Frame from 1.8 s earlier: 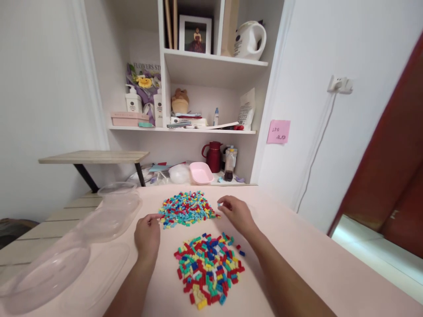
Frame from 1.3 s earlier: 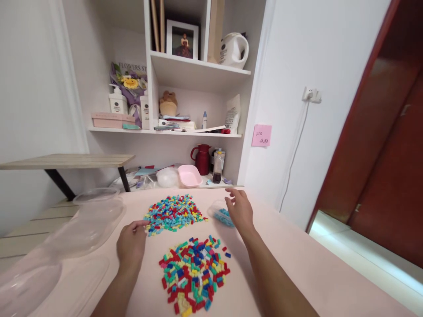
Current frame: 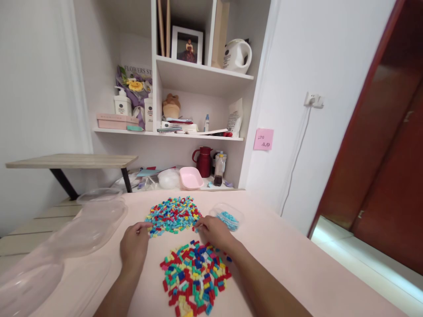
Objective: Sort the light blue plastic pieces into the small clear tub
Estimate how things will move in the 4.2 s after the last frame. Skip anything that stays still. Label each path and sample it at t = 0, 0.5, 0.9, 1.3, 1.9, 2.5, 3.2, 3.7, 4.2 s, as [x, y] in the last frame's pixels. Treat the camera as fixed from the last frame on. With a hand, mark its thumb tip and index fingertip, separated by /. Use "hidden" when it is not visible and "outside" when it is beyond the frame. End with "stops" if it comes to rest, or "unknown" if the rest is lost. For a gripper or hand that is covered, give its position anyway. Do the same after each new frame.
left hand: [144, 229]/[150, 226] [144, 229]/[150, 226] [143, 229]/[150, 226] [145, 229]/[151, 227] [153, 231]/[158, 226] [161, 235]/[172, 229] [161, 242]/[179, 229] [159, 235]/[173, 230] [156, 231]/[167, 231]
right hand: [203, 228]/[195, 229] [200, 229]/[195, 229] [229, 204]/[227, 202] [207, 216]/[200, 214] [201, 221]/[195, 221] [196, 229]/[188, 223] [196, 231]/[187, 225] [195, 228]/[189, 224] [194, 232]/[186, 229]

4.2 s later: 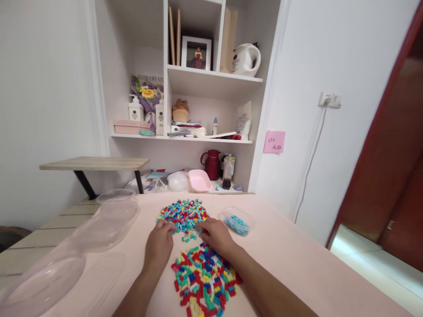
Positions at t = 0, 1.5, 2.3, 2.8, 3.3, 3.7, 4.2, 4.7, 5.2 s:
light blue plastic piece: [198, 231] [210, 220] [230, 201] hidden hidden hidden hidden hidden hidden
left hand: [167, 231]/[177, 232] [164, 230]/[172, 232] [164, 229]/[171, 230] [163, 231]/[171, 232] [164, 233]/[172, 235] [164, 233]/[171, 235] [164, 232]/[171, 235] [164, 231]/[170, 234] [161, 231]/[168, 231]
right hand: [204, 234]/[196, 231] [215, 219]/[209, 219] [234, 203]/[230, 202] [239, 213]/[234, 215] [242, 224]/[236, 221] [239, 223]/[233, 224] [238, 222]/[235, 224] [241, 208]/[241, 212] [215, 239]/[210, 243]

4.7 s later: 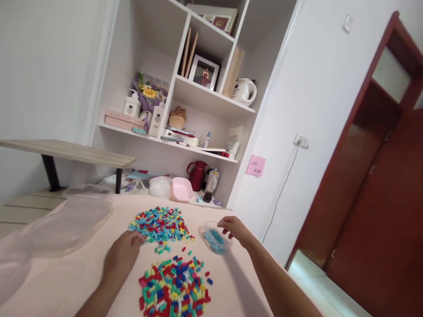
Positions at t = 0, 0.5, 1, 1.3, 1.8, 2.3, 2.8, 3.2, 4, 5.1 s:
light blue plastic piece: hidden hidden hidden hidden [170, 247] [188, 229] hidden hidden hidden hidden
left hand: [136, 240]/[143, 244] [134, 239]/[142, 239] [135, 240]/[143, 242] [136, 240]/[144, 242] [135, 241]/[144, 243] [139, 242]/[148, 246] [147, 247]/[155, 250] [149, 251]/[161, 249] [148, 247]/[159, 245] [146, 242]/[155, 246]
right hand: [220, 224]/[219, 228] [191, 254]/[184, 258] [174, 250]/[173, 247] [175, 252]/[171, 248] [171, 254]/[170, 250] [190, 232]/[188, 230] [213, 224]/[208, 218] [178, 248]/[171, 250] [179, 247]/[171, 240] [189, 233]/[184, 230]

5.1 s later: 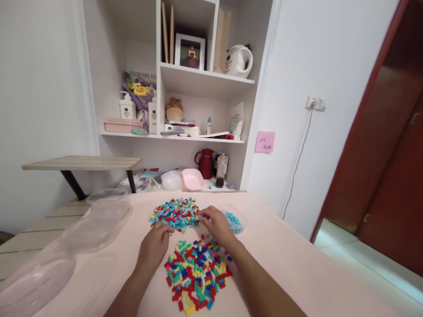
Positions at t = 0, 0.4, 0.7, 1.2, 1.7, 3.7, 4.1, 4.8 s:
light blue plastic piece: [200, 217] [230, 201] hidden hidden hidden hidden hidden hidden
left hand: [165, 232]/[174, 234] [146, 229]/[153, 226] [146, 230]/[154, 228] [159, 233]/[166, 229] [156, 230]/[162, 225] [160, 235]/[168, 231] stops
right hand: [202, 219]/[198, 217] [232, 203]/[229, 197] [224, 206]/[220, 196] [191, 233]/[183, 229] [193, 235]/[187, 234] [182, 247]/[174, 245] [193, 236]/[185, 237] [190, 243]/[186, 241]

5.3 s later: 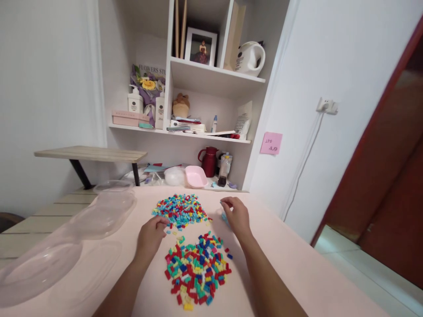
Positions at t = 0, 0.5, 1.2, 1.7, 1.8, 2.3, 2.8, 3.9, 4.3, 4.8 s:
light blue plastic piece: hidden hidden [184, 233] [187, 232] [188, 232] [222, 201] hidden hidden hidden hidden
left hand: [162, 226]/[168, 224] [160, 226]/[166, 224] [160, 226]/[167, 225] [160, 226]/[166, 226] [160, 226]/[167, 225] [161, 224]/[167, 225] [160, 226]/[166, 225] [166, 233]/[167, 236] [171, 229]/[172, 232] [175, 231]/[179, 230]
right hand: [223, 204]/[220, 204] [206, 216]/[198, 212] [193, 234]/[186, 229] [191, 235]/[186, 233] [192, 236]/[187, 232] [223, 205]/[220, 202] [214, 211]/[208, 209] [200, 222]/[192, 222] [180, 236]/[178, 238] [194, 225]/[188, 224]

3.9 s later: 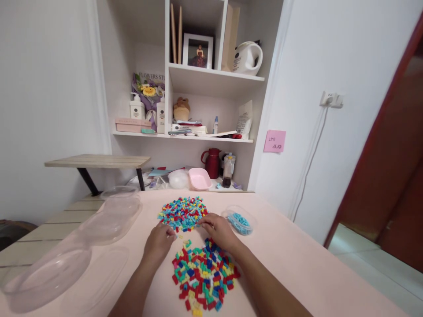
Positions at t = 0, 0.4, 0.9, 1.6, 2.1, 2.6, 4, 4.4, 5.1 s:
light blue plastic piece: hidden hidden [185, 236] [198, 233] [203, 223] hidden hidden hidden hidden
left hand: [172, 237]/[174, 240] [177, 232]/[178, 235] [181, 235]/[185, 234] [173, 225]/[175, 229] [173, 225]/[175, 229] [174, 224]/[175, 226] [174, 225]/[176, 229] [174, 225]/[176, 229] [172, 223]/[174, 224]
right hand: [205, 225]/[197, 225] [186, 240]/[184, 242] [200, 228]/[193, 227] [203, 234]/[196, 231] [208, 222]/[205, 224] [234, 204]/[229, 201] [209, 227]/[206, 227] [209, 221]/[207, 222] [216, 215]/[210, 213]

